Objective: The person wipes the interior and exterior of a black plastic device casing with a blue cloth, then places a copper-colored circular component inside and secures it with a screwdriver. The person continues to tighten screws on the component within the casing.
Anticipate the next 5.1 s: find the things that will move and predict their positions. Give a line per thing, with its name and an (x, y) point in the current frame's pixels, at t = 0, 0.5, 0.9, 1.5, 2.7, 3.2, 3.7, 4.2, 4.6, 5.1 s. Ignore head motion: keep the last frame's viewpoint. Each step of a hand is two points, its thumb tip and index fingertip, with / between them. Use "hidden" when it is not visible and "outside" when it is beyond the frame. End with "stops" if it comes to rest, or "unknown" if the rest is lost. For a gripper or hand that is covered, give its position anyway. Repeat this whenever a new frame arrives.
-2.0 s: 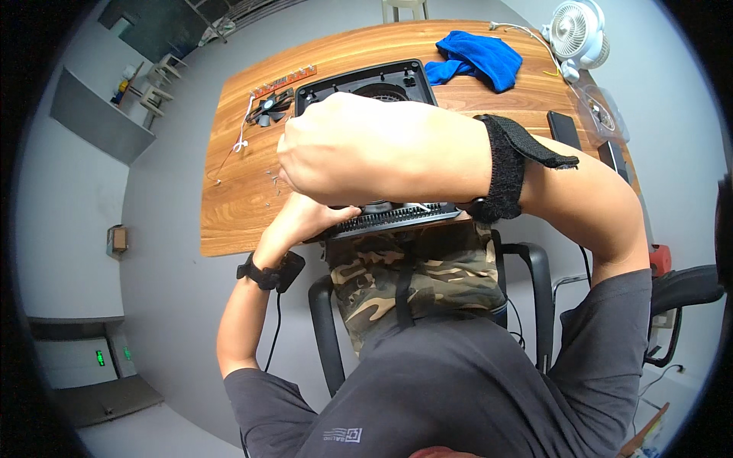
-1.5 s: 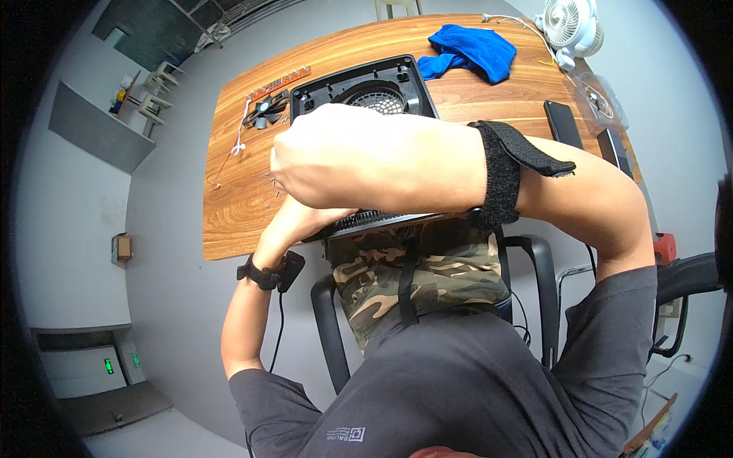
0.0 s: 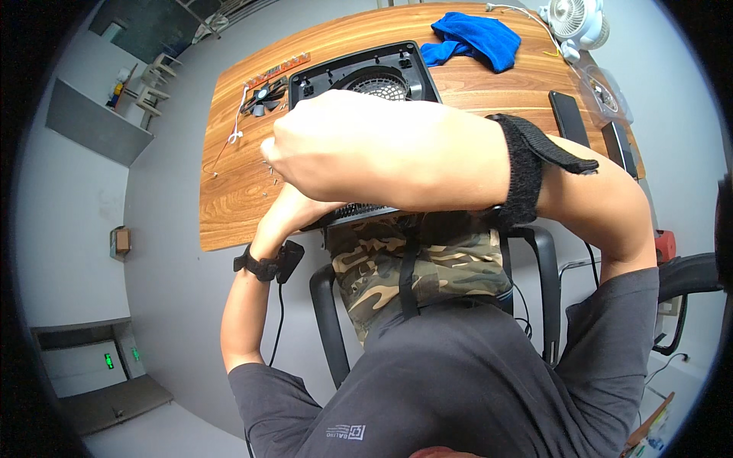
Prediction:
red-handled screwdriver: hidden hidden hidden hidden hidden hidden (322, 137) (335, 109) (358, 93) (370, 65)
left hand: (354, 202)/(340, 165) (353, 202)/(340, 167) (354, 200)/(342, 165) (353, 195)/(343, 166) (354, 201)/(348, 174) (352, 196)/(352, 166) (279, 157)/(279, 146) (265, 164)/(268, 157) (265, 158)/(266, 156) (297, 125)/(303, 123)
right hand: (313, 205)/(317, 164) (322, 180)/(308, 170) (319, 195)/(316, 169) (312, 188)/(315, 169) (318, 164)/(322, 155) (326, 141)/(335, 133) (312, 136)/(324, 108) (332, 99)/(341, 78) (360, 81)/(369, 62) (373, 53)/(379, 42)

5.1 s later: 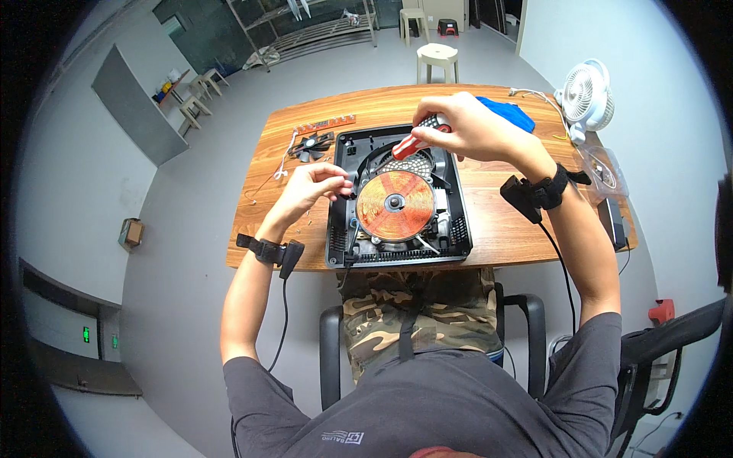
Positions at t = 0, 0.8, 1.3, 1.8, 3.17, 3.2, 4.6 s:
red-handled screwdriver: (410, 144) (407, 152) (406, 149) (408, 150) (418, 148) (417, 148) (442, 150)
left hand: (342, 178)/(346, 178) (361, 186)/(364, 183) (360, 182)/(365, 179) (361, 182)/(366, 181) (367, 187)/(374, 183) (368, 188)/(374, 184) (417, 234)/(424, 190)
right hand: (415, 136)/(419, 126) (411, 137)/(413, 128) (414, 136)/(417, 128) (416, 136)/(418, 129) (424, 128)/(432, 133) (424, 127)/(433, 133) (437, 142)/(444, 130)

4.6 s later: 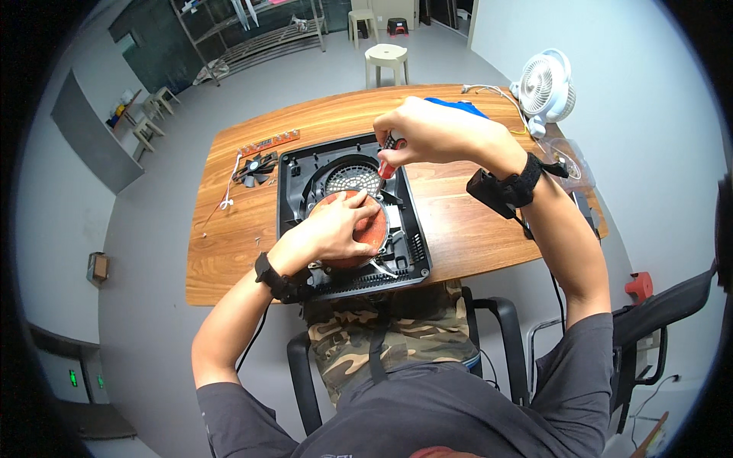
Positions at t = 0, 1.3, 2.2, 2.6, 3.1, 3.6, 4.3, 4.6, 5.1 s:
right hand: (382, 159)/(390, 144) (379, 162)/(385, 147) (368, 159)/(382, 142) (371, 163)/(382, 147) (374, 160)/(384, 143) (377, 164)/(388, 148) (375, 160)/(387, 145) (357, 155)/(383, 140) (371, 137)/(379, 136)

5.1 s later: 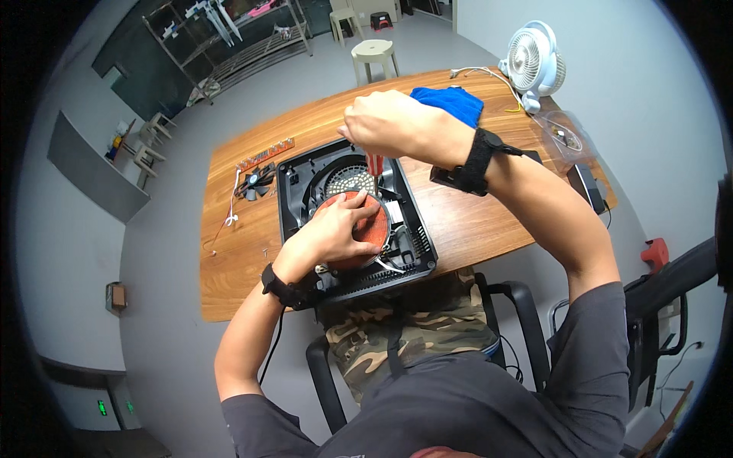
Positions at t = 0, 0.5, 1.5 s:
right hand: (360, 136)/(368, 134) (346, 146)/(366, 137) (347, 152)/(358, 140)

